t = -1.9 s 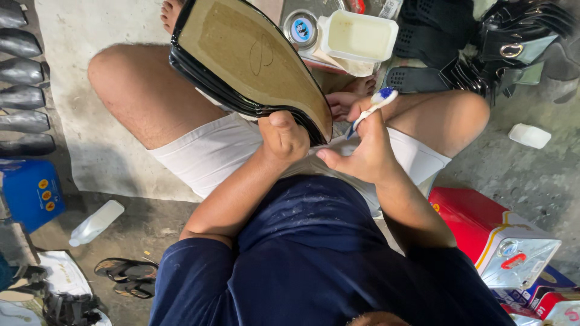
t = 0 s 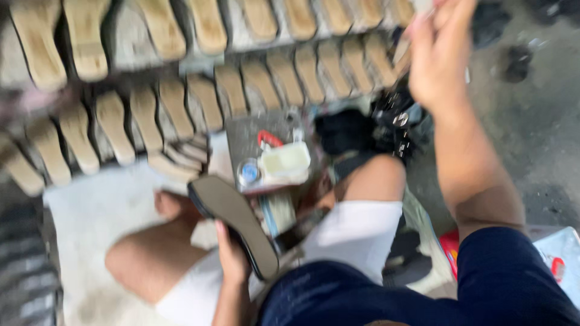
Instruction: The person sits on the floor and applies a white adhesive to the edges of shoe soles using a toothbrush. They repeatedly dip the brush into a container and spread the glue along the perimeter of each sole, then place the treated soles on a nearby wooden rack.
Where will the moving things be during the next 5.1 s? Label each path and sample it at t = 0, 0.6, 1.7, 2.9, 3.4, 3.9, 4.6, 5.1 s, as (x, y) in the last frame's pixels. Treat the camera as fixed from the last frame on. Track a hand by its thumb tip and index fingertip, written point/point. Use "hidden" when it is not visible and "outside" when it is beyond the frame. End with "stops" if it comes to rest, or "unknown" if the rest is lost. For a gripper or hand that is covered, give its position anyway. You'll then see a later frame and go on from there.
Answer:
white and blue toothbrush: hidden (289, 156) (286, 204) (288, 216) (291, 221) (291, 230) (289, 241) (292, 162)
tan sole with black edge: (237, 222) (249, 230) (276, 234) (277, 236) (277, 233) (259, 218) (248, 221) (251, 225)
left hand: (216, 224)/(245, 206) (226, 228)/(258, 214) (266, 244)/(283, 218) (264, 242)/(278, 216) (262, 241)/(284, 218) (240, 232)/(259, 206) (228, 229)/(260, 211) (230, 229)/(261, 212)
right hand: (385, 45)/(396, 27) (306, 158)/(297, 153) (296, 202)/(292, 199) (296, 211)/(293, 207) (297, 213)/(294, 210) (297, 226)/(294, 224) (300, 225)/(291, 223) (308, 163)/(299, 161)

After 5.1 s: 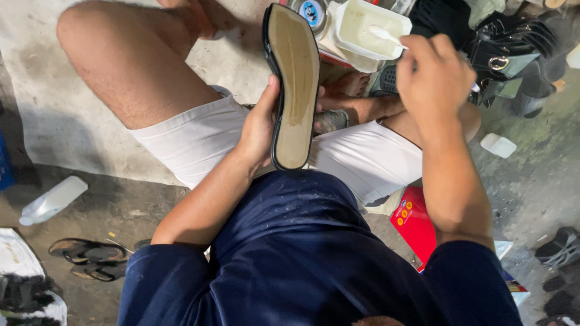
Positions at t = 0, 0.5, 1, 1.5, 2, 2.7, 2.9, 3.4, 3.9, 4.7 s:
white and blue toothbrush: (395, 41) (348, 131) (341, 128) (334, 148) (341, 154) (446, 74) (422, 84) (408, 87) (398, 94) (449, 33)
tan sole with black edge: (295, 86) (325, 83) (322, 84) (327, 82) (333, 89) (346, 63) (338, 46) (357, 92) (364, 96) (327, 108)
left hand: (270, 75)/(314, 79) (302, 82)/(328, 61) (301, 78)/(321, 50) (305, 68)/(326, 53) (313, 67)/(348, 79) (284, 81)/(340, 68) (341, 103)/(330, 49) (347, 133)/(353, 77) (351, 144)/(359, 76) (301, 80)/(328, 45)
right hand: (413, 57)/(406, 47) (366, 131)/(366, 122) (354, 130)/(352, 123) (349, 143)/(345, 141) (359, 147)/(354, 145) (412, 82)/(403, 81) (397, 91)/(395, 87) (409, 96)/(425, 85) (400, 98)/(413, 88) (444, 52)/(451, 38)

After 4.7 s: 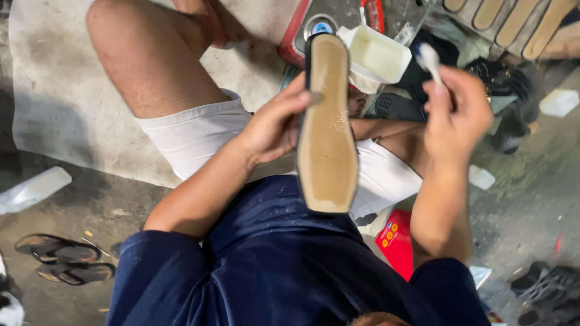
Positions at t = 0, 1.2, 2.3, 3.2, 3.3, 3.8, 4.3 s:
white and blue toothbrush: (435, 72) (385, 96) (341, 155) (332, 167) (334, 169) (354, 182) (346, 132)
tan sole with black edge: (327, 125) (347, 131) (330, 108) (329, 116) (327, 115) (324, 117) (330, 113)
left hand: (308, 97)/(332, 70) (342, 124)/(355, 83) (314, 75)/(318, 48) (316, 72)/(343, 91) (315, 72)/(343, 91) (311, 72)/(344, 87) (313, 83)/(338, 71)
right hand: (430, 88)/(436, 77) (393, 105)/(397, 96) (350, 154)/(350, 150) (345, 160)/(344, 159) (348, 161)/(346, 161) (365, 170)/(362, 169) (363, 133)/(362, 129)

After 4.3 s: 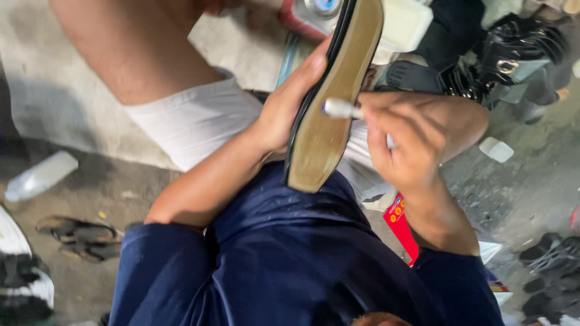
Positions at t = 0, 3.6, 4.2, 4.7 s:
white and blue toothbrush: (355, 112) hidden (422, 6) (429, 59)
tan sole with black edge: hidden (326, 64) (312, 80) (327, 83)
left hand: (317, 56)/(347, 40) (338, 9)/(357, 57) (297, 48)/(320, 35) (315, 58)/(334, 33)

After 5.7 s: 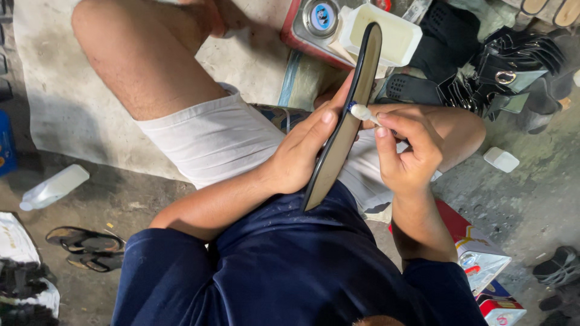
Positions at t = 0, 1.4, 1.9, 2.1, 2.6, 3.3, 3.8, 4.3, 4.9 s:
white and blue toothbrush: (372, 119) (360, 126) (346, 160) (359, 131) (403, 164) (414, 75) (414, 56) (352, 112) (358, 114)
tan sole with black edge: (346, 122) (345, 113) (341, 108) (348, 111) (329, 114) (302, 76) (287, 79) (322, 94) (337, 104)
left hand: (331, 114)/(351, 78) (330, 94)/(348, 63) (325, 79)/(342, 52) (331, 88)/(347, 62) (310, 83)/(339, 75) (299, 105)/(302, 93) (289, 100)/(265, 52) (318, 114)/(310, 78) (331, 124)/(336, 72)
right hand: (380, 124)/(383, 118) (374, 132)/(376, 124) (362, 151)/(361, 146) (372, 137)/(373, 130) (381, 141)/(391, 131) (398, 89)/(407, 76) (424, 73)/(419, 63) (362, 123)/(361, 110) (362, 125)/(369, 112)

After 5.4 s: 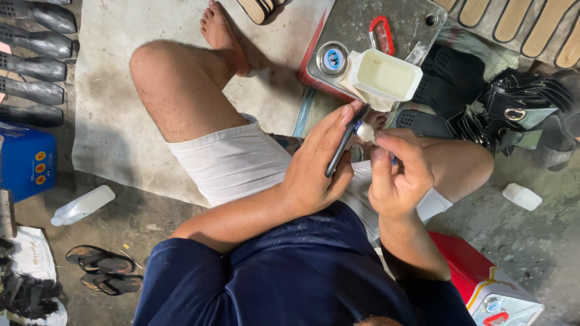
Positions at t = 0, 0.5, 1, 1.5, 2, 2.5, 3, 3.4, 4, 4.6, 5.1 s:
white and blue toothbrush: (372, 138) (359, 154) (368, 148) (377, 155) (411, 154) (399, 147) (406, 78) (414, 121) (399, 128) (395, 143) (395, 137)
tan sole with black edge: (348, 139) (347, 129) (349, 128) (348, 123) (328, 76) (312, 78) (305, 114) (349, 138) (365, 153) stops
left hand: (342, 157)/(348, 107) (346, 162)/(342, 95) (346, 163)/(342, 94) (342, 152)/(336, 95) (294, 77)/(310, 58) (285, 82)/(322, 59) (286, 103)/(320, 104) (332, 146)/(344, 117) (350, 169)/(366, 131) (351, 161)/(367, 126) (349, 162)/(367, 133)
right hand: (378, 147)/(382, 137) (365, 158)/(368, 149) (379, 151)/(381, 143) (390, 155)/(394, 146) (374, 171)/(369, 155) (385, 154)/(384, 142) (423, 92)/(417, 81) (418, 133)/(423, 120) (404, 137)/(411, 128) (401, 145)/(407, 140) (407, 140)/(409, 133)

